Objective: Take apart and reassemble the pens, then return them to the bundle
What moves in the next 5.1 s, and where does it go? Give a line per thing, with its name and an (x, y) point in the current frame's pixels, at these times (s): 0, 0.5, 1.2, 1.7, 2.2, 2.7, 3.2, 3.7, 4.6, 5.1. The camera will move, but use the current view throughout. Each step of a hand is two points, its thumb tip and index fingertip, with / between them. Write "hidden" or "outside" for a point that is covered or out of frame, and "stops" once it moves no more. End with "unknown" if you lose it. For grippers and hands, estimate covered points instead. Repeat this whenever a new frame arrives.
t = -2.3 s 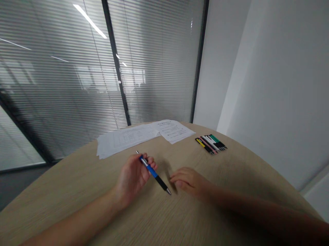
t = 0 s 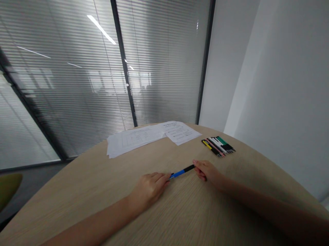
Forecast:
blue pen barrel: (178, 174) (175, 172) (171, 169) (172, 169) (173, 170) (171, 169) (172, 171) (172, 171) (172, 169) (170, 166)
black rubber pen grip: (189, 168) (187, 168) (184, 168) (186, 167) (185, 169) (184, 168) (185, 170) (185, 170) (184, 168) (183, 164)
left hand: (168, 183)/(172, 177) (166, 175)/(167, 184) (163, 166)/(163, 173) (164, 167)/(165, 171) (164, 167)/(165, 172) (163, 166)/(164, 171) (164, 167)/(164, 172) (164, 166)/(165, 172) (164, 166)/(165, 171) (162, 164)/(163, 168)
right hand: (192, 161)/(199, 173) (192, 163)/(197, 176) (190, 168)/(193, 174) (192, 165)/(196, 173) (192, 166)/(197, 173) (192, 169)/(192, 169) (191, 169)/(192, 170) (192, 168)/(189, 168) (191, 171)/(190, 168) (194, 165)/(191, 165)

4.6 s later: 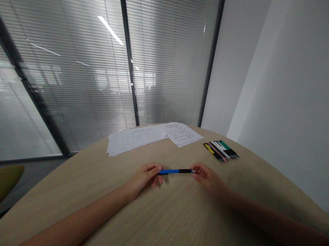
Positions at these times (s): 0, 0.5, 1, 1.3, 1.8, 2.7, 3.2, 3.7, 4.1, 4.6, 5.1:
blue pen barrel: (172, 172) (170, 168) (165, 162) (160, 158) (162, 163) (162, 165) (160, 167) (159, 166) (158, 163) stops
black rubber pen grip: (185, 171) (184, 166) (178, 160) (173, 155) (174, 163) (174, 167) (172, 172) (171, 170) (171, 166) (170, 165) (169, 162)
silver pen tip cone: (194, 171) (196, 166) (201, 160) (200, 168) stops
small metal pen spring: hidden hidden (194, 159) (187, 152) (188, 163) (187, 170) (190, 170) (193, 171) (197, 171) (193, 169) (197, 166)
thin black ink refill: hidden (192, 166) (188, 159) (182, 154) (184, 163) (184, 170) (183, 177) (184, 174) (186, 169) (185, 167) (185, 164)
left hand: (164, 167)/(165, 173) (162, 165)/(163, 170) (157, 160)/(158, 164) (154, 158)/(155, 160) (154, 158)/(156, 162) (154, 158)/(156, 163) (153, 159)/(154, 164) (152, 158)/(154, 163) (151, 158)/(152, 161) stops
right hand: (192, 174)/(190, 171) (195, 169)/(192, 168) (201, 162)/(198, 160) (202, 169)/(199, 169) (207, 171)/(198, 170) (197, 175)/(190, 177) (195, 184)/(187, 187) (197, 180)/(192, 185) (205, 169)/(202, 179) (199, 173)/(196, 173) (203, 170)/(202, 170)

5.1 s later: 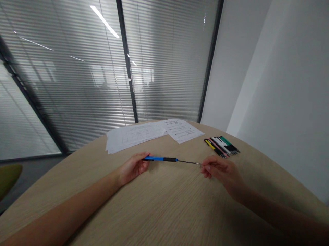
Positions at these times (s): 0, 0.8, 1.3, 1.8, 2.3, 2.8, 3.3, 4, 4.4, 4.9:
blue pen barrel: (157, 159) (157, 157) (157, 154) (161, 160) (165, 170) (157, 157) (160, 157) (175, 174) (159, 154) (164, 163)
black rubber pen grip: (170, 159) (170, 156) (169, 152) (173, 162) (178, 174) (169, 159) (171, 157) (191, 180) (196, 165) (195, 174)
small metal pen spring: (198, 163) (201, 157) (197, 163) (197, 168) stops
thin black ink refill: (186, 161) (185, 157) (181, 152) (183, 163) (188, 179) (188, 164) (193, 169) stops
left hand: (149, 155)/(151, 157) (148, 155)/(150, 155) (147, 154)/(150, 155) (152, 156)/(154, 159) (158, 161)/(160, 167) (147, 152)/(151, 155) (150, 153)/(153, 155) (164, 162)/(166, 169) (147, 151)/(150, 153) (152, 154)/(155, 159)
right hand: (204, 167)/(204, 167) (207, 159)/(206, 158) (202, 164)/(202, 166) (198, 171)/(197, 168) (193, 181)/(190, 182) (203, 168)/(203, 172) (202, 178)/(205, 183) (195, 182)/(193, 184) (199, 168)/(196, 166) (198, 173)/(192, 171)

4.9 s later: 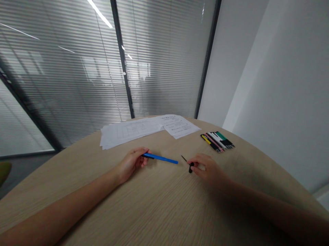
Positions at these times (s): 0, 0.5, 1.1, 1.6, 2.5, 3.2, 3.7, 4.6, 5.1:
blue pen barrel: (159, 158) (158, 164) (151, 172) (149, 166) (182, 172) (193, 207) (164, 149) (170, 184) (171, 188)
small white plastic pen insert: hidden hidden hidden (154, 187) (154, 187) (154, 187) (154, 187) (192, 187) (191, 187)
left hand: (148, 150)/(151, 154) (153, 149)/(152, 157) (156, 159)/(153, 169) (149, 146)/(148, 157) (165, 163)/(167, 168) (182, 224)/(182, 229) (160, 162)/(162, 165) (159, 185)/(163, 181) (160, 193)/(166, 187)
right hand: (193, 167)/(188, 165) (193, 168)/(188, 166) (193, 170)/(184, 165) (193, 172)/(185, 164) (197, 182)/(193, 176) (196, 214)/(191, 182) (169, 193)/(160, 182) (194, 187)/(187, 181) (195, 190)/(195, 192)

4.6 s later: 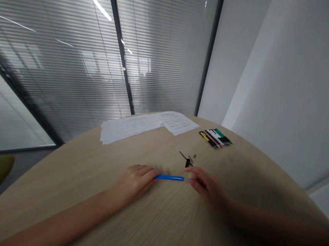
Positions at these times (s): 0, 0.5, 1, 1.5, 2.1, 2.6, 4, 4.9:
blue pen barrel: (167, 178) (168, 182) (168, 181) (168, 182) (162, 175) (160, 173) (171, 180) (158, 171)
black rubber pen grip: (188, 163) (188, 163) (188, 163) (188, 163) (188, 163) (189, 166) (188, 176) (167, 168)
left hand: (156, 178)/(160, 174) (157, 186)/(163, 180) (157, 187)/(163, 180) (157, 187)/(164, 182) (154, 184)/(159, 179) (153, 181)/(157, 176) (157, 186)/(161, 181) (152, 178)/(155, 174)
right hand: (190, 181)/(183, 175) (190, 183)/(190, 185) (194, 181)/(191, 183) (190, 182)/(186, 175) (195, 172)/(187, 159) (193, 167)/(189, 165) (192, 180)/(193, 175) (197, 167)/(197, 169)

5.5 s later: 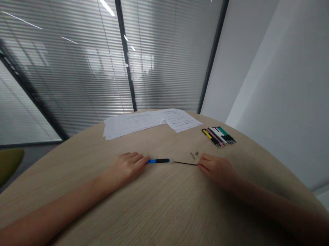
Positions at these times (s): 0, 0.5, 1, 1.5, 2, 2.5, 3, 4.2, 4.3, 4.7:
blue pen barrel: (154, 161) (152, 160) (154, 162) (165, 175) (153, 162) (157, 166) (159, 167) (163, 175) (163, 175) (165, 178)
black rubber pen grip: (162, 161) (160, 160) (162, 162) (175, 175) (160, 157) (166, 165) (169, 165) (174, 175) (174, 175) (176, 177)
small metal pen spring: (193, 156) (193, 156) (193, 156) (193, 156) (193, 156) (192, 158) (194, 164) (189, 174) (188, 175) (187, 177)
thin black ink refill: (186, 163) (186, 165) (185, 166) (190, 173) (168, 151) (177, 164) (180, 164) (185, 175) stops
left hand: (145, 164)/(149, 161) (143, 162)/(146, 160) (145, 164)/(148, 161) (154, 177)/(159, 172) (152, 167)/(154, 162) (153, 170)/(154, 166) (154, 170)/(154, 168) (155, 178)/(158, 174) (155, 177)/(157, 174) (155, 181)/(159, 177)
right hand: (202, 165)/(200, 168) (200, 166)/(200, 170) (199, 167)/(199, 170) (196, 173)/(194, 177) (199, 161)/(195, 155) (197, 164)/(192, 164) (199, 165)/(194, 166) (198, 176)/(191, 176) (198, 177)/(190, 177) (196, 180)/(189, 178)

